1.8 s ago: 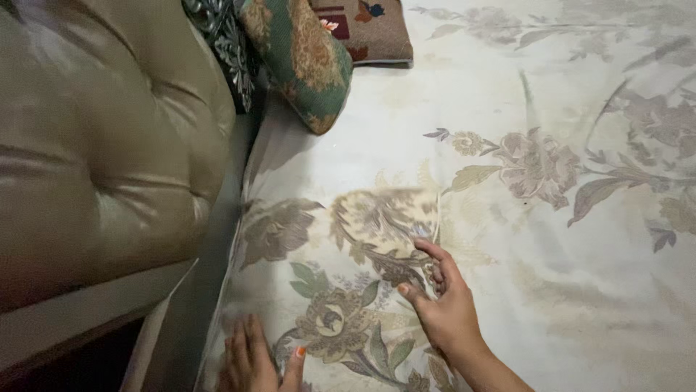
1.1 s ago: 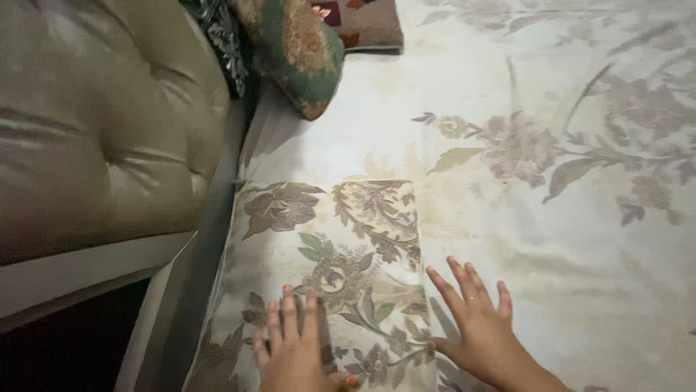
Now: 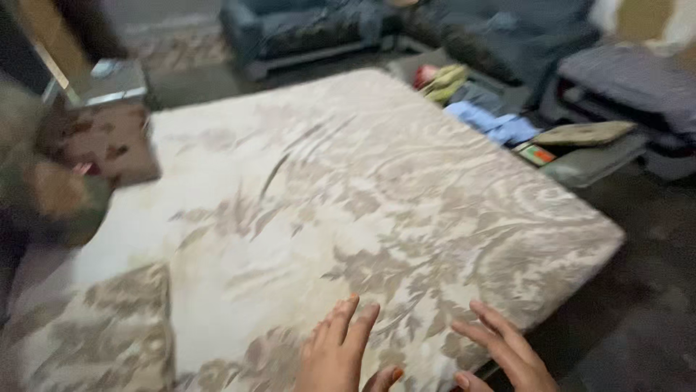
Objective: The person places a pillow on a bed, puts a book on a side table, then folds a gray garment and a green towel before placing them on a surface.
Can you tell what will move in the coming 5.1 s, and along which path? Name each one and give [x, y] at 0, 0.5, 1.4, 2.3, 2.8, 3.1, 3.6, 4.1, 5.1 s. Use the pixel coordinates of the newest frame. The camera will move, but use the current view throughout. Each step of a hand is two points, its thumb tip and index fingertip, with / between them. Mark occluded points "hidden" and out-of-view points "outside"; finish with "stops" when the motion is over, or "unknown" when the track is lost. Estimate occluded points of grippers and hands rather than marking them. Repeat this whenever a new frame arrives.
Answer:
left hand: [395, 366]/[374, 300] [495, 326]/[475, 270] [633, 177]/[619, 157] outside outside outside outside [635, 110]/[627, 112] [568, 155]/[552, 162]
right hand: [459, 364]/[455, 320] outside/[600, 361] outside outside outside outside outside outside [622, 127]/[615, 128]

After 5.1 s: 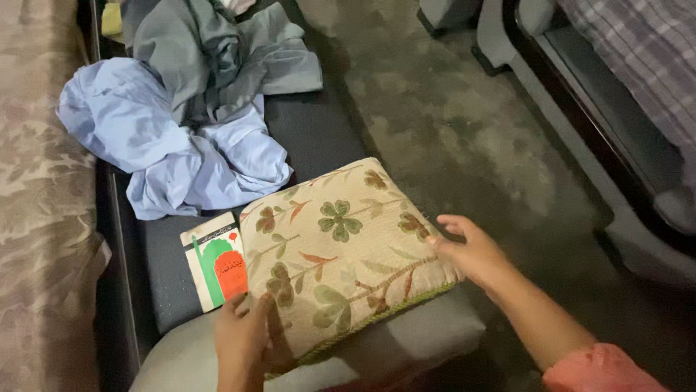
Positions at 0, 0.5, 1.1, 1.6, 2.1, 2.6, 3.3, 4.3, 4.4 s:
cream cushion with clover pattern: [343, 259] [358, 232] [292, 105] hidden hidden hidden hidden hidden hidden
left hand: [266, 299]/[244, 299] [248, 278]/[218, 259] outside unknown
right hand: [433, 243]/[442, 221] [463, 202]/[467, 179] [604, 66]/outside unknown

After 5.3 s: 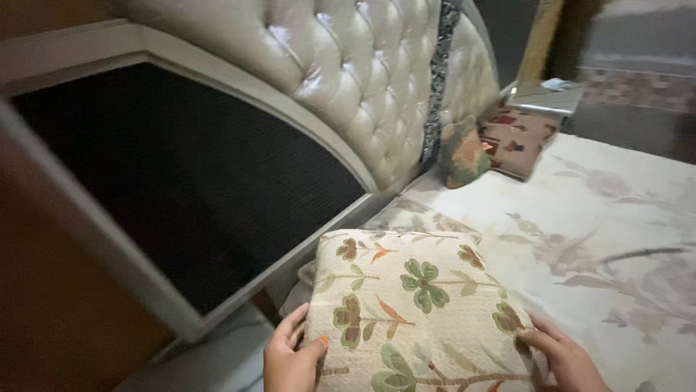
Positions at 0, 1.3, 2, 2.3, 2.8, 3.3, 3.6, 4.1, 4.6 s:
cream cushion with clover pattern: [415, 316] [454, 220] [415, 189] [419, 174] [412, 180] [421, 178] stops
left hand: [323, 340]/[308, 308] [395, 194]/[387, 174] [410, 172]/[415, 159] [404, 163]/[413, 153] [392, 184]/[399, 172] [370, 220]/[369, 207] [345, 219]/[340, 210] [356, 192]/[357, 181] [464, 213]/[466, 197]
right hand: [531, 345]/[517, 329] [513, 219]/[525, 216] [458, 225]/[470, 225] [463, 229]/[473, 228] [463, 242]/[470, 243] [471, 267]/[478, 268] [467, 244]/[474, 246] [439, 219]/[445, 223] [589, 300]/[595, 304]

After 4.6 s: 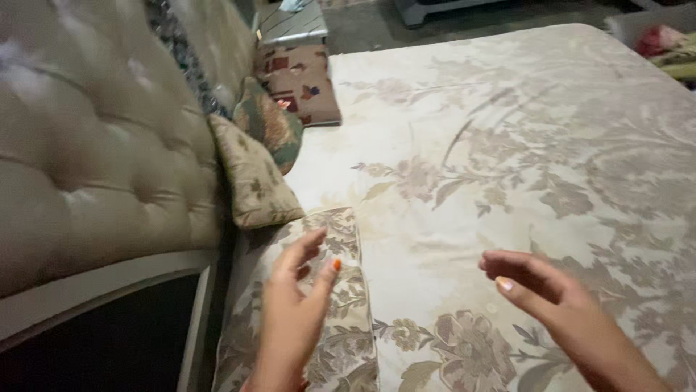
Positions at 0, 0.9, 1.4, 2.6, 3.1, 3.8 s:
left hand: [334, 265]/[320, 234] outside outside outside outside outside
right hand: [499, 275]/[495, 263] outside outside outside outside outside

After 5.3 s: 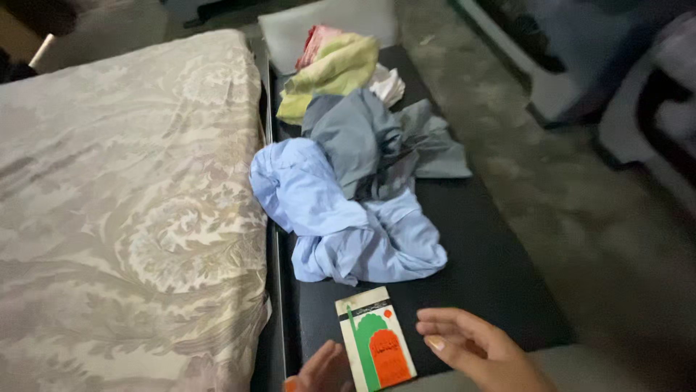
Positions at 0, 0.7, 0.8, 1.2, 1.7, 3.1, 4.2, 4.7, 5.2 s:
book with green and orange cover: [375, 340] [376, 311] [382, 308] [408, 293] [471, 254] hidden hidden hidden hidden
left hand: [289, 364]/[330, 339] [324, 302]/[332, 307] [317, 301]/[330, 307] [334, 286]/[352, 286] [348, 270]/[381, 244] unknown
right hand: [434, 331]/[424, 316] [404, 303]/[402, 298] [407, 305]/[407, 295] [441, 289]/[438, 277] [531, 261]/[519, 232] unknown

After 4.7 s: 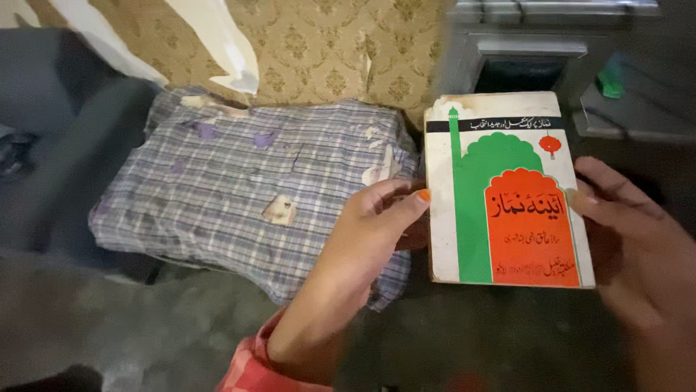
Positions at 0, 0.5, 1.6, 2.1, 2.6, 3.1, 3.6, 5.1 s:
book with green and orange cover: [507, 191] [554, 102] [535, 23] [509, 15] outside outside hidden hidden
left hand: [424, 193]/[435, 194] [489, 138]/[478, 119] [493, 85]/[472, 71] [473, 64]/[465, 54] [465, 65]/[446, 48] [388, 88]/[367, 83] [248, 224]/[220, 223] outside
right hand: [582, 196]/[578, 164] [604, 107]/[586, 93] [542, 79]/[541, 44] [520, 73]/[516, 47] [513, 65]/[512, 40] [439, 78]/[429, 57] [314, 170]/[292, 151] outside

